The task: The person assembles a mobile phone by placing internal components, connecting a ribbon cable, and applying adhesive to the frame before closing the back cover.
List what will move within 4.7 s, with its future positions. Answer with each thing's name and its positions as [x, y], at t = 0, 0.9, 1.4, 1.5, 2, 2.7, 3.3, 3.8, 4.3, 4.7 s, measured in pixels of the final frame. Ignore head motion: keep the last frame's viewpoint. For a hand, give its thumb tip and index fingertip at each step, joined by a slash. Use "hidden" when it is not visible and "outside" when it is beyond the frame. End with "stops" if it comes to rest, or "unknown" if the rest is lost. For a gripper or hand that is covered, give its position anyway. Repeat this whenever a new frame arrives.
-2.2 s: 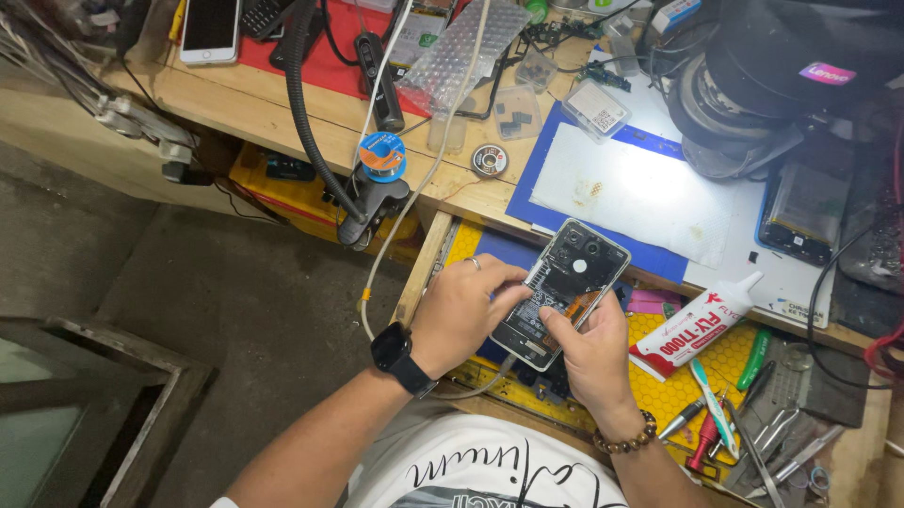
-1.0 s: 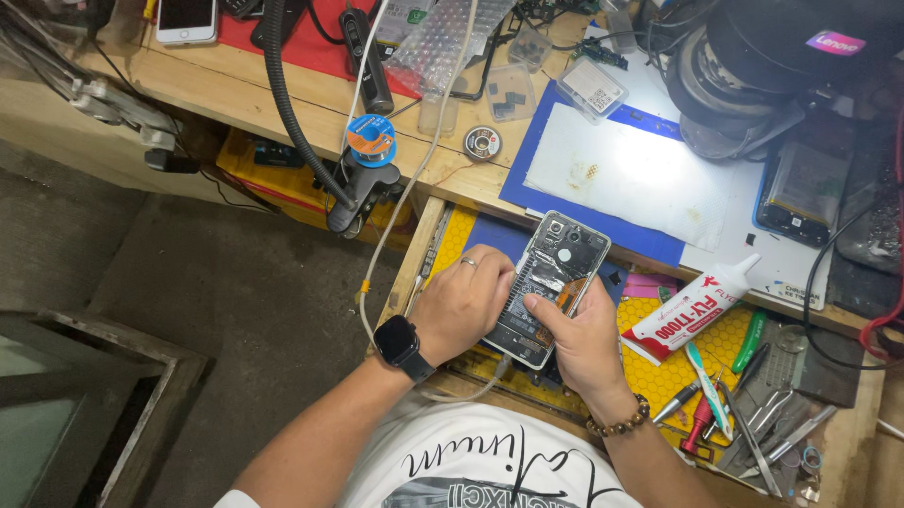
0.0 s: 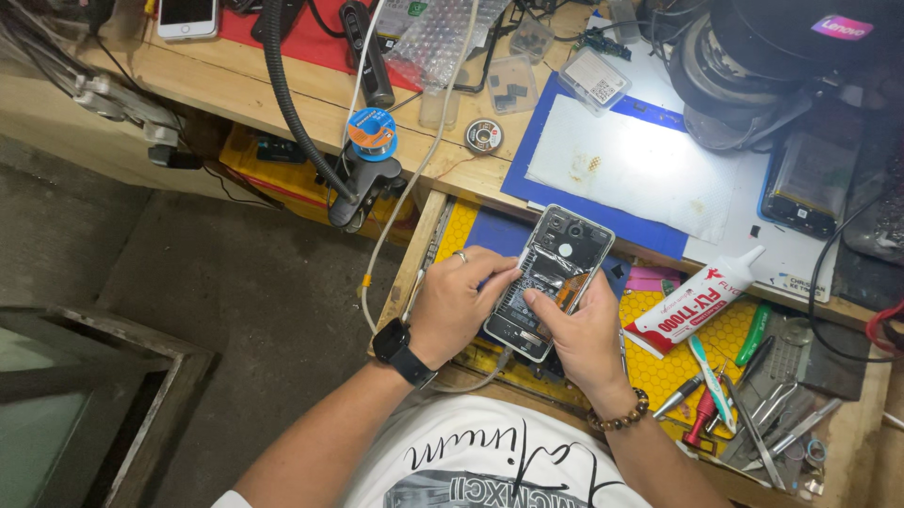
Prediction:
left hand: [516, 274]/[513, 260] [505, 260]/[505, 264] [510, 269]/[508, 266] [511, 268]/[505, 268] [504, 259]/[502, 261] [507, 272]/[498, 277] [504, 261]/[503, 260] [512, 267]/[506, 264] [509, 263]/[503, 261] [511, 267]/[510, 252]

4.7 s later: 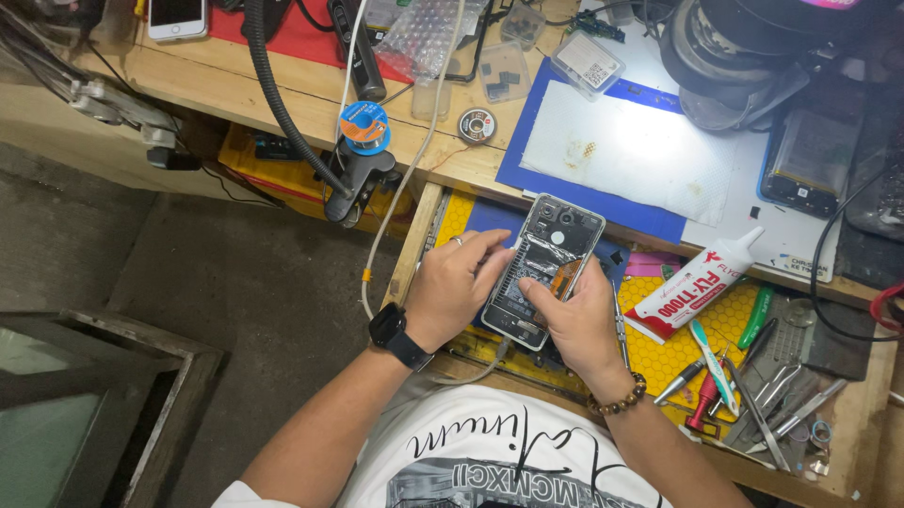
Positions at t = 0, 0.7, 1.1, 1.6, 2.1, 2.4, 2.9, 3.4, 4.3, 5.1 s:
left hand: [507, 254]/[506, 239] [506, 250]/[497, 252] [504, 251]/[504, 241] [504, 253]/[494, 261] [503, 246]/[503, 244] [510, 251]/[506, 246] [506, 254]/[496, 261] [503, 246]/[503, 243] [509, 246]/[501, 246] [506, 241]/[508, 250]

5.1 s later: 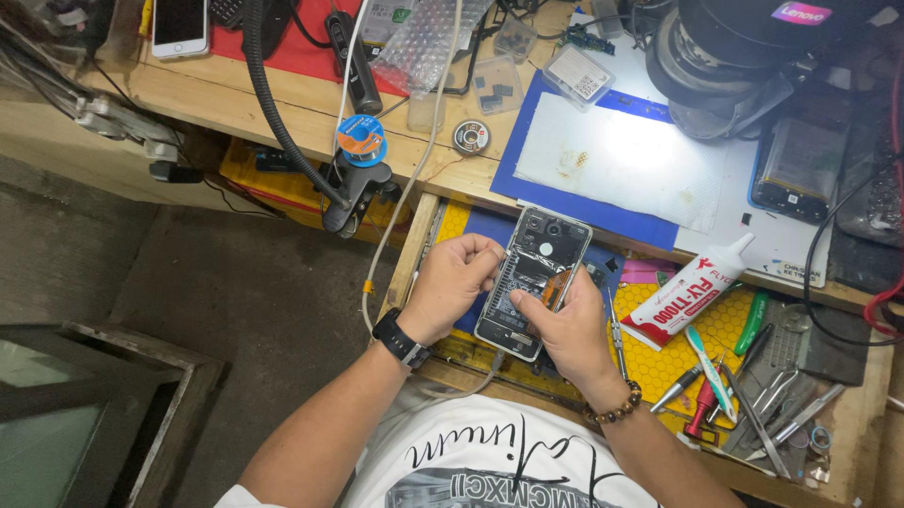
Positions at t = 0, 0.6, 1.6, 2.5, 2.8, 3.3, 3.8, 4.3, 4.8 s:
left hand: [500, 250]/[503, 259] [496, 244]/[496, 255] [471, 214]/[475, 223] [343, 272]/[342, 269] [346, 291]/[356, 292] [366, 300]/[369, 308] [359, 304]/[362, 296] [355, 318]/[362, 312] [404, 276]/[406, 268]

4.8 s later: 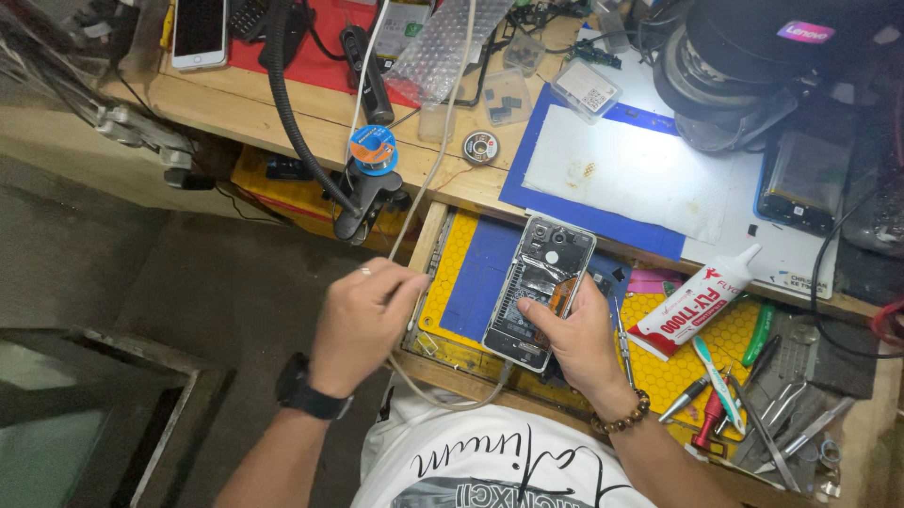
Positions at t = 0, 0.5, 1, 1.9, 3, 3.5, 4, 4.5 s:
left hand: [413, 283]/[415, 276] [502, 285]/[505, 275] [507, 274]/[508, 267] [509, 279]/[506, 276] [381, 282]/[380, 264] [365, 327]/[366, 315] [344, 296]/[344, 282] [500, 325]/[511, 303]
right hand: [522, 302]/[534, 270] [522, 304]/[535, 272] [524, 303]/[538, 272] [526, 305]/[542, 275] [535, 302]/[544, 270] [533, 302]/[543, 270] [538, 295]/[545, 270] [552, 284]/[551, 264]

